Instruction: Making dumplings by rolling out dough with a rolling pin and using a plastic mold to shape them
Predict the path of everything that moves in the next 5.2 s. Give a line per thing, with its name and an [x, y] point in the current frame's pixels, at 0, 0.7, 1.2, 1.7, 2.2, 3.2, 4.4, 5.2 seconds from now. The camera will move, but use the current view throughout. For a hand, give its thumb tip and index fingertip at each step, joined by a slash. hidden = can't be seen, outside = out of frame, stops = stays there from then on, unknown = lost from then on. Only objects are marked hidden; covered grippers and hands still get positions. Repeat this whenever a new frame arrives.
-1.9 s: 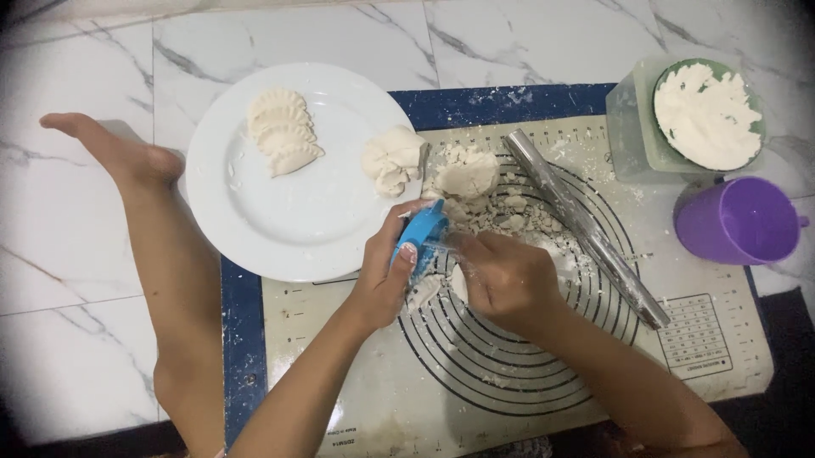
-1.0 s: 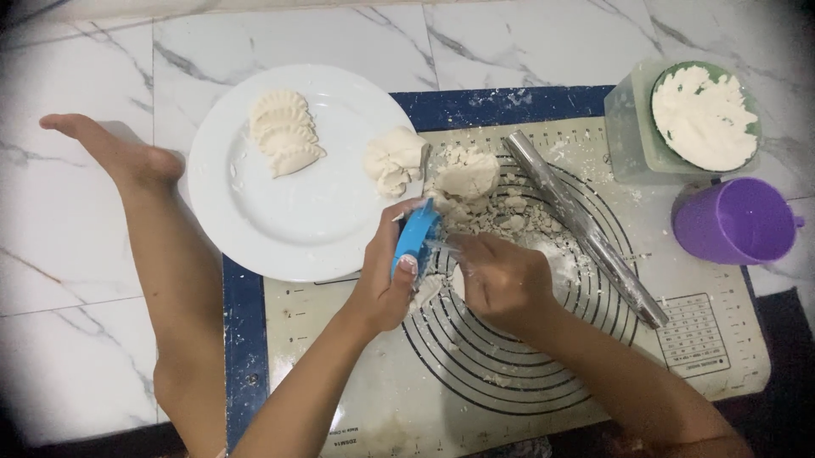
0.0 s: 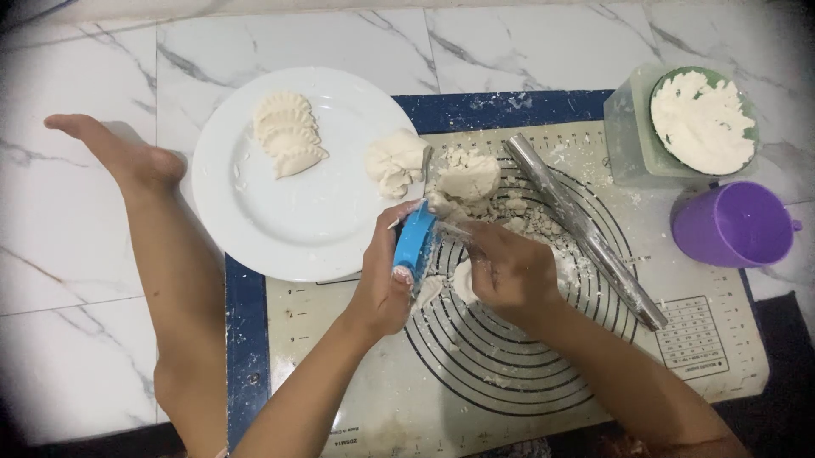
clear plastic knife: [455, 232] [455, 231] [455, 230] [461, 225] [497, 222] [460, 224] [452, 243] [454, 237]
left hand: [396, 270]/[419, 210] [399, 273]/[421, 207] [392, 270]/[416, 205] [387, 266]/[416, 203] [390, 267]/[417, 202] [381, 250]/[418, 200] [397, 277]/[413, 207] [383, 253]/[419, 210]
right hand: [474, 241]/[463, 233] [474, 241]/[464, 236] [471, 243]/[461, 234] [472, 237]/[465, 230] [496, 217]/[477, 233] [480, 233]/[463, 231] [461, 261]/[460, 255] [472, 254]/[468, 242]

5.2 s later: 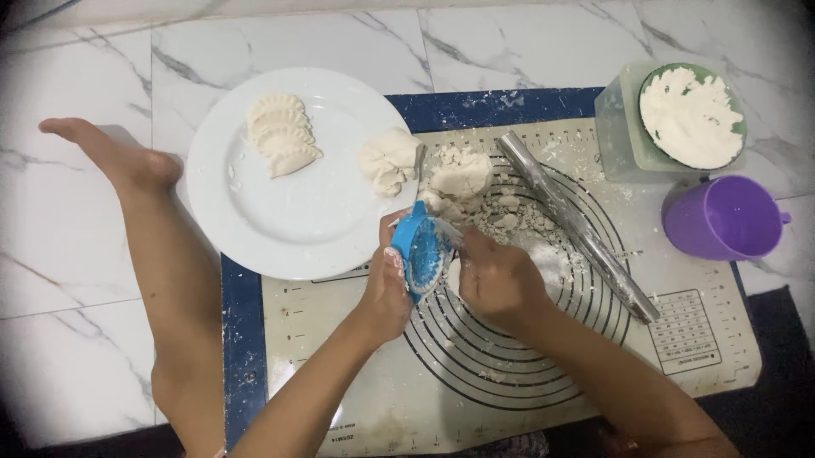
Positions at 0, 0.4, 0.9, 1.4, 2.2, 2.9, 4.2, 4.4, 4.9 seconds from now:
blue plastic dumpling mold: [419, 251] [427, 257] [428, 268] [426, 272] [419, 262] [413, 248] [406, 258] [392, 251] [403, 251]
clear plastic knife: [450, 234] [455, 234] [449, 240] [450, 243] [446, 255] [461, 230] [439, 243] [438, 240] [447, 234]
left hand: [379, 251]/[415, 208] [386, 240]/[431, 211] [397, 230]/[453, 235] [399, 234]/[436, 239] [406, 229]/[441, 227] [384, 229]/[420, 203] [421, 282]/[425, 203] [394, 276]/[407, 198] [383, 259]/[419, 203]
right hand: [468, 251]/[463, 239] [477, 247]/[465, 229] [482, 246]/[466, 240] [478, 242]/[457, 238] [475, 242]/[450, 238] [468, 242]/[471, 235] [459, 251]/[444, 242] [453, 253]/[439, 244] [463, 247]/[450, 239]

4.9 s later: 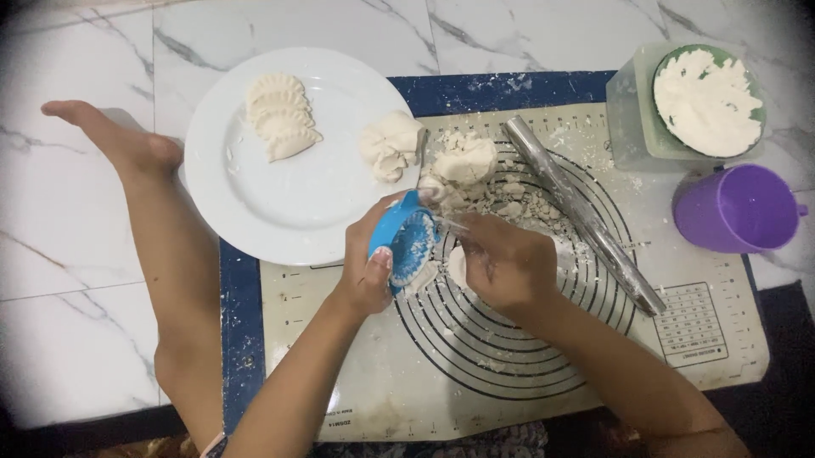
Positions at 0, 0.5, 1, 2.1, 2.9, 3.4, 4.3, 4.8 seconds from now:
blue plastic dumpling mold: [406, 242] [405, 239] [405, 240] [407, 251] [396, 240] [392, 231] [397, 237] [410, 245]
clear plastic knife: [452, 225] [448, 229] [449, 232] [440, 236] [440, 234] [437, 244] [439, 243] [424, 267]
left hand: [385, 250]/[423, 193] [385, 248]/[427, 202] [394, 257]/[426, 201] [423, 282]/[422, 203] [397, 269]/[417, 195] [375, 244]/[403, 181] [369, 240]/[415, 184] [368, 256]/[425, 203]
right hand: [468, 239]/[455, 230] [466, 241]/[447, 238] [461, 240]/[452, 231] [459, 252]/[451, 235] [451, 243]/[450, 265] [449, 249]/[449, 255] [450, 246]/[451, 246] [445, 265]/[423, 258]

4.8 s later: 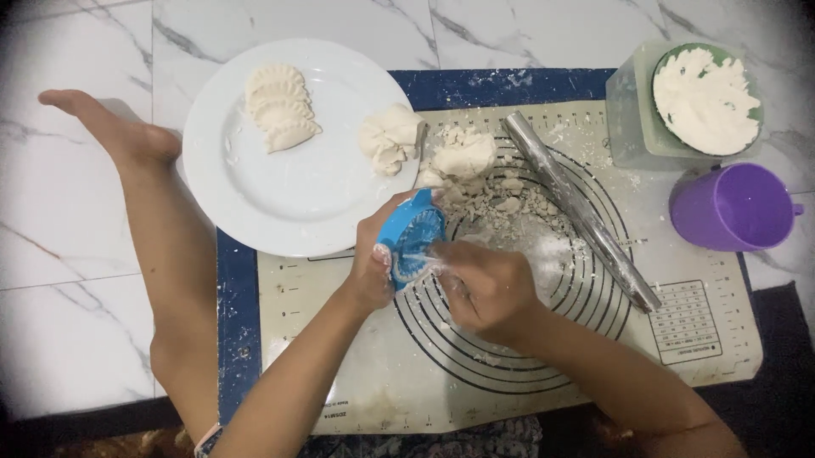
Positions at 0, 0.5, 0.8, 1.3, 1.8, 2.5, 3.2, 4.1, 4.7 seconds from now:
blue plastic dumpling mold: [413, 237] [418, 235] [421, 236] [418, 229] [402, 215] [397, 212] [402, 214] [406, 212] [414, 221]
clear plastic knife: [427, 260] [424, 268] [429, 270] [423, 267] [424, 262] [424, 238] [436, 229] [437, 223] [445, 231]
left hand: [370, 247]/[428, 195] [386, 260]/[437, 195] [391, 273]/[440, 192] [384, 255]/[439, 186] [384, 239]/[418, 174] [378, 216]/[401, 172] [374, 207]/[419, 178] [387, 207]/[414, 171] [374, 207]/[432, 180]
right hand: [447, 258]/[425, 251] [437, 268]/[424, 276] [436, 270]/[429, 284] [440, 267]/[437, 289] [442, 262]/[435, 262] [462, 230]/[433, 219] [465, 230]/[437, 220] [470, 222]/[453, 222] [455, 230]/[447, 230]

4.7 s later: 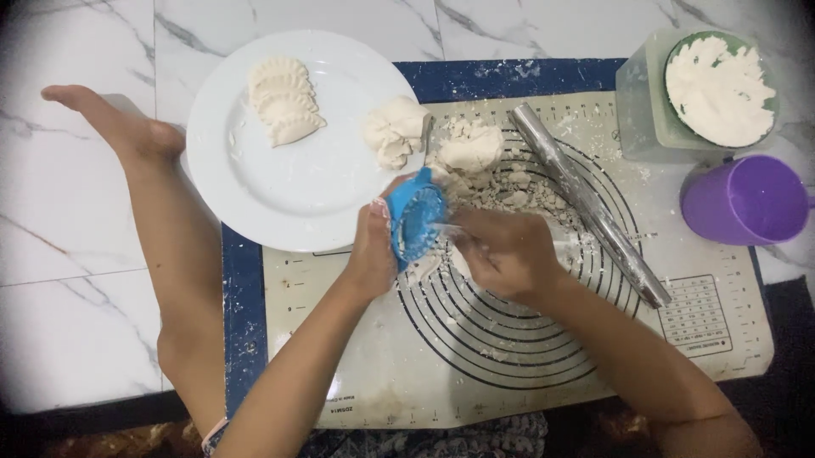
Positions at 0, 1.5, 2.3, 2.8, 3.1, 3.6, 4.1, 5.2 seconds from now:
blue plastic dumpling mold: [418, 219] [438, 223] [435, 222] [438, 220] [431, 222] [429, 223] [421, 221] [432, 261]
clear plastic knife: [448, 229] [447, 241] [447, 245] [441, 254] [448, 251] [465, 247] [472, 208] [454, 231]
left hand: [377, 205]/[435, 178] [402, 206]/[463, 185] [392, 214]/[454, 181] [408, 222]/[458, 183] [386, 201]/[446, 181] [386, 211]/[444, 174] [367, 201]/[432, 173] [421, 216]/[445, 260]
right hand: [459, 229]/[451, 229] [460, 234]/[460, 254] [460, 234]/[465, 265] [455, 244]/[455, 259] [455, 243]/[459, 255] [455, 244]/[473, 247] [477, 218]/[473, 213] [491, 228]/[459, 218]

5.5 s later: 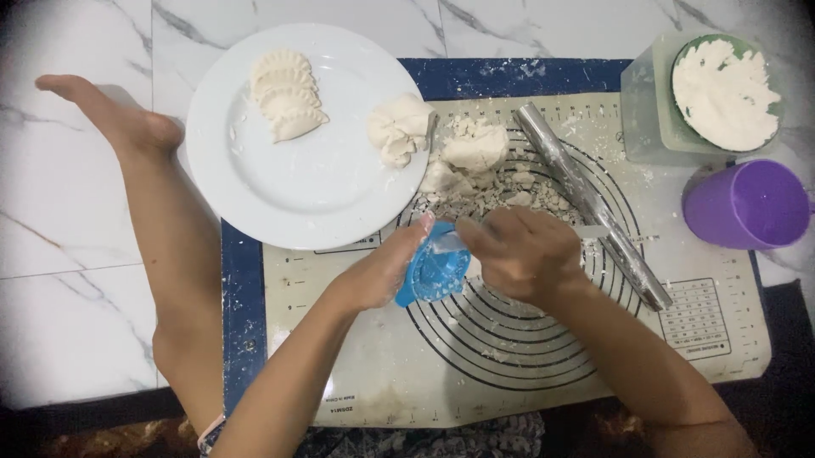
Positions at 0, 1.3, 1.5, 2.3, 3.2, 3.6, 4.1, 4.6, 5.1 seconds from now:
blue plastic dumpling mold: [434, 265] [432, 258] [431, 240] [439, 228] [410, 226] [413, 229] [398, 215] [409, 221] [413, 236]
clear plastic knife: [452, 243] [467, 247] [467, 259] [428, 259] [423, 260] [414, 263] [449, 219] [447, 219] [440, 237]
left hand: [430, 216]/[440, 267] [421, 215]/[460, 237] [408, 197]/[455, 206] [423, 217]/[464, 197] [378, 219]/[421, 179] [409, 236]/[436, 188] [361, 210]/[400, 170] [386, 215]/[415, 177] [402, 239]/[420, 191]
right hand: [495, 232]/[466, 224] [482, 235]/[475, 233] [470, 248]/[480, 240] [445, 258]/[438, 258] [445, 255]/[438, 256] [438, 259]/[434, 254] [468, 222]/[463, 221] [470, 223]/[457, 215] [470, 239]/[460, 232]

